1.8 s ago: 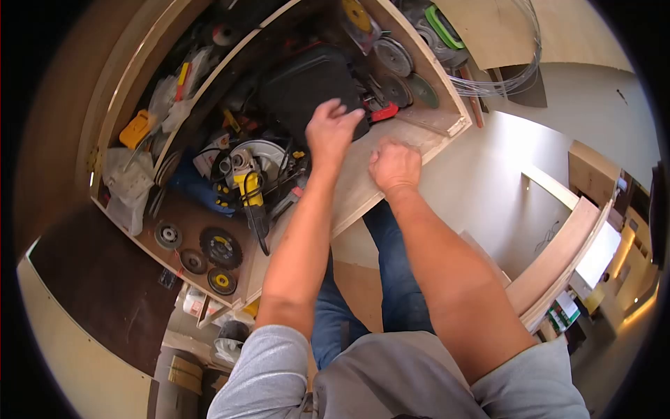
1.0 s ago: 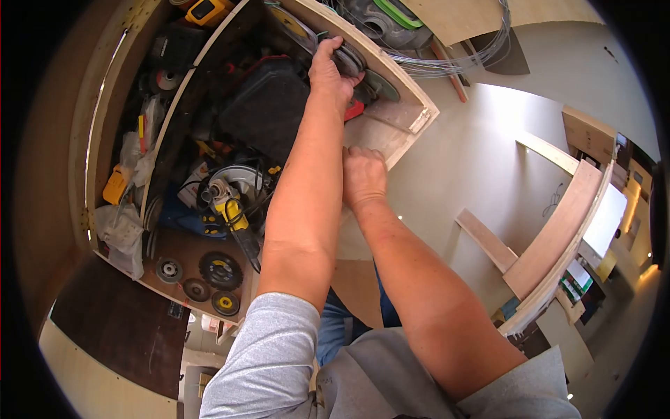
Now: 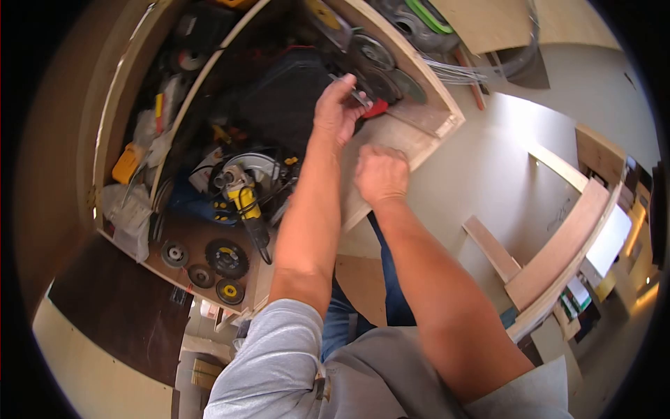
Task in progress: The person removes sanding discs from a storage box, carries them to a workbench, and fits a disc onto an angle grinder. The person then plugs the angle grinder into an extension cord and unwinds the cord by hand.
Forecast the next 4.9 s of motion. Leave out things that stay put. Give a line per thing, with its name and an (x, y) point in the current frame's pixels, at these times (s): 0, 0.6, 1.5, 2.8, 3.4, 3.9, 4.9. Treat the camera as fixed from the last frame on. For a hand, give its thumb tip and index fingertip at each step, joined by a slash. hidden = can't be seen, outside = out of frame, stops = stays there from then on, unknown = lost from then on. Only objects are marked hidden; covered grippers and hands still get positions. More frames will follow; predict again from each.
gray grinding disc: (352, 92) (176, 102) (173, 95) stops
dark cutting disc with silver center: (373, 51) (373, 51) (374, 53) (337, 124) (349, 140) (350, 143) (368, 57)
gray flap disc with blue label: hidden hidden hidden (343, 123) (354, 139) (356, 143) hidden
left hand: (347, 77)/(352, 81) (200, 101)/(153, 98) (369, 35)/(371, 39) (324, 115)/(348, 106) (349, 133)/(356, 126) (348, 138)/(356, 127) (375, 43)/(371, 47)

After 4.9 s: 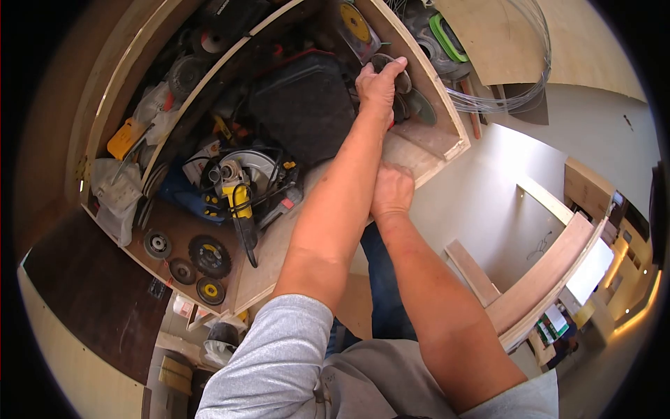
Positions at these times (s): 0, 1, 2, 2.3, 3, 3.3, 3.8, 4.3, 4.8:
gray flap disc with blue label: hidden hidden (361, 154) (360, 156) (320, 238) outside outside outside outside
left hand: (402, 61)/(395, 63) (376, 28)/(365, 37) (314, 138)/(310, 137) (290, 227)/(283, 228) (271, 349)/(284, 336) outside outside outside outside
right hand: (374, 171)/(375, 174) (371, 172)/(375, 172) (372, 173)/(375, 172) (373, 173)/(375, 172) (349, 249)/(348, 240) outside outside outside outside

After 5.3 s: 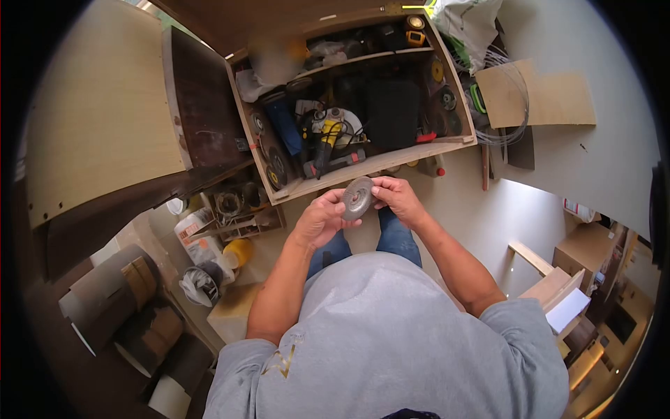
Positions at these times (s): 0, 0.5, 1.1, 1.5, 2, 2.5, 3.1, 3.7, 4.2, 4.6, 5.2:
gray flap disc with blue label: (358, 198) (371, 193) (358, 194) (364, 183) (419, 101) (448, 97) stops
dark disc with purple and yellow label: (438, 124) (438, 124) (438, 124) (438, 124) (438, 124) (438, 124) (438, 124) (438, 123) (432, 125) (420, 135) (426, 130)
left hand: (343, 203)/(353, 192) (373, 211)/(372, 185) (359, 210)/(356, 192) (366, 196)/(362, 182) (429, 114)/(416, 100) (459, 101)/(447, 97) (412, 134)/(398, 133) (442, 133)/(426, 114) (440, 133)/(426, 116) (429, 138)/(417, 127) (434, 127)/(433, 122)
right hand: (374, 186)/(365, 184) (379, 176)/(370, 179) (401, 146)/(405, 147) (412, 141)/(416, 142) (418, 143)/(419, 144) stops

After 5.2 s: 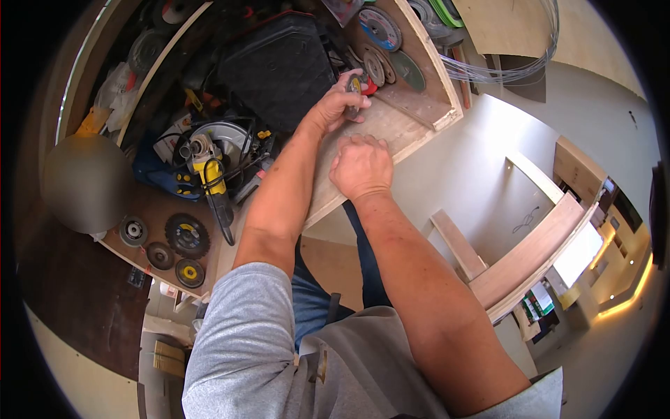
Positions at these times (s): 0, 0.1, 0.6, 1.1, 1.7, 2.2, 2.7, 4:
dark disc with purple and yellow label: (354, 96) (354, 107) hidden hidden hidden (294, 172) (297, 168) (300, 170)
beige flap disc: (373, 68) (373, 68) (375, 65) (350, 69) (331, 150) (329, 146) (325, 138) (324, 145)
left hand: (365, 99)/(363, 76) (367, 88)/(364, 77) (389, 78)/(368, 68) (357, 85)/(349, 79) (315, 165)/(318, 149) (298, 135)/(306, 145) (309, 139)/(313, 140) (308, 141)/(311, 138)
right hand: (341, 155)/(346, 151) (341, 155)/(346, 151) (343, 155)/(344, 150) (342, 155)/(345, 147) (336, 156)/(338, 146) (335, 155)/(338, 148) (340, 155)/(335, 136) (332, 150)/(343, 150)

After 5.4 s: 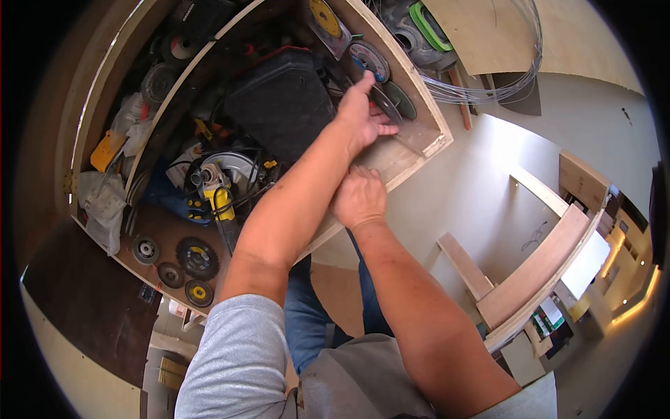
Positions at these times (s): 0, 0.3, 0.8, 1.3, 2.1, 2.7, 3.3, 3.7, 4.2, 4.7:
dark disc with purple and yellow label: (384, 103) (401, 110) (395, 109) (396, 103) (396, 103) (396, 103) hidden hidden hidden hidden
beige flap disc: hidden hidden hidden hidden (325, 167) (375, 112) (397, 102) stops
left hand: (371, 72)/(387, 94) (385, 76)/(386, 94) (379, 76)/(374, 95) (362, 76)/(368, 95) (325, 157)/(329, 155) (381, 104)/(377, 102) (372, 93)/(366, 93) (281, 210)/(269, 201) (235, 271)/(231, 271) (235, 275)/(231, 273)

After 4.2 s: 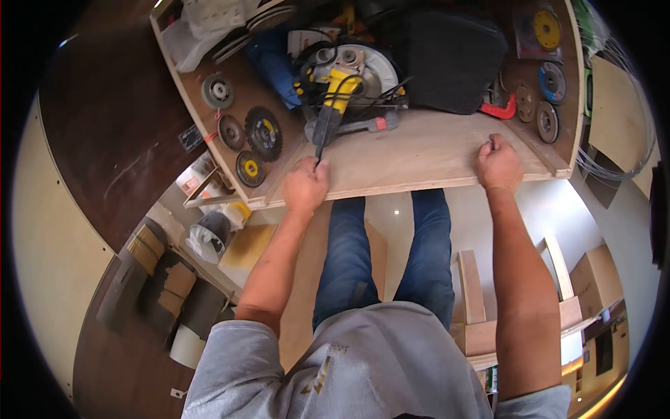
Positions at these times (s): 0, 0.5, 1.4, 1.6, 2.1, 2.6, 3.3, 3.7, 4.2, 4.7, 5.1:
left hand: (325, 164)/(315, 163) (321, 168)/(314, 165) (323, 167)/(315, 163) (322, 166)/(315, 164) (323, 168)/(315, 163) (322, 168)/(314, 163) (323, 167)/(315, 164) (221, 176)/(227, 177) (219, 157)/(232, 167) stops
right hand: (489, 144)/(491, 141) (490, 143)/(492, 138) (429, 147)/(442, 143) (427, 146)/(439, 145) (430, 147)/(439, 148) (431, 147)/(440, 147) (431, 147)/(441, 147) (431, 146)/(440, 144) (431, 145)/(442, 140) (432, 142)/(444, 137) (294, 160)/(303, 146)

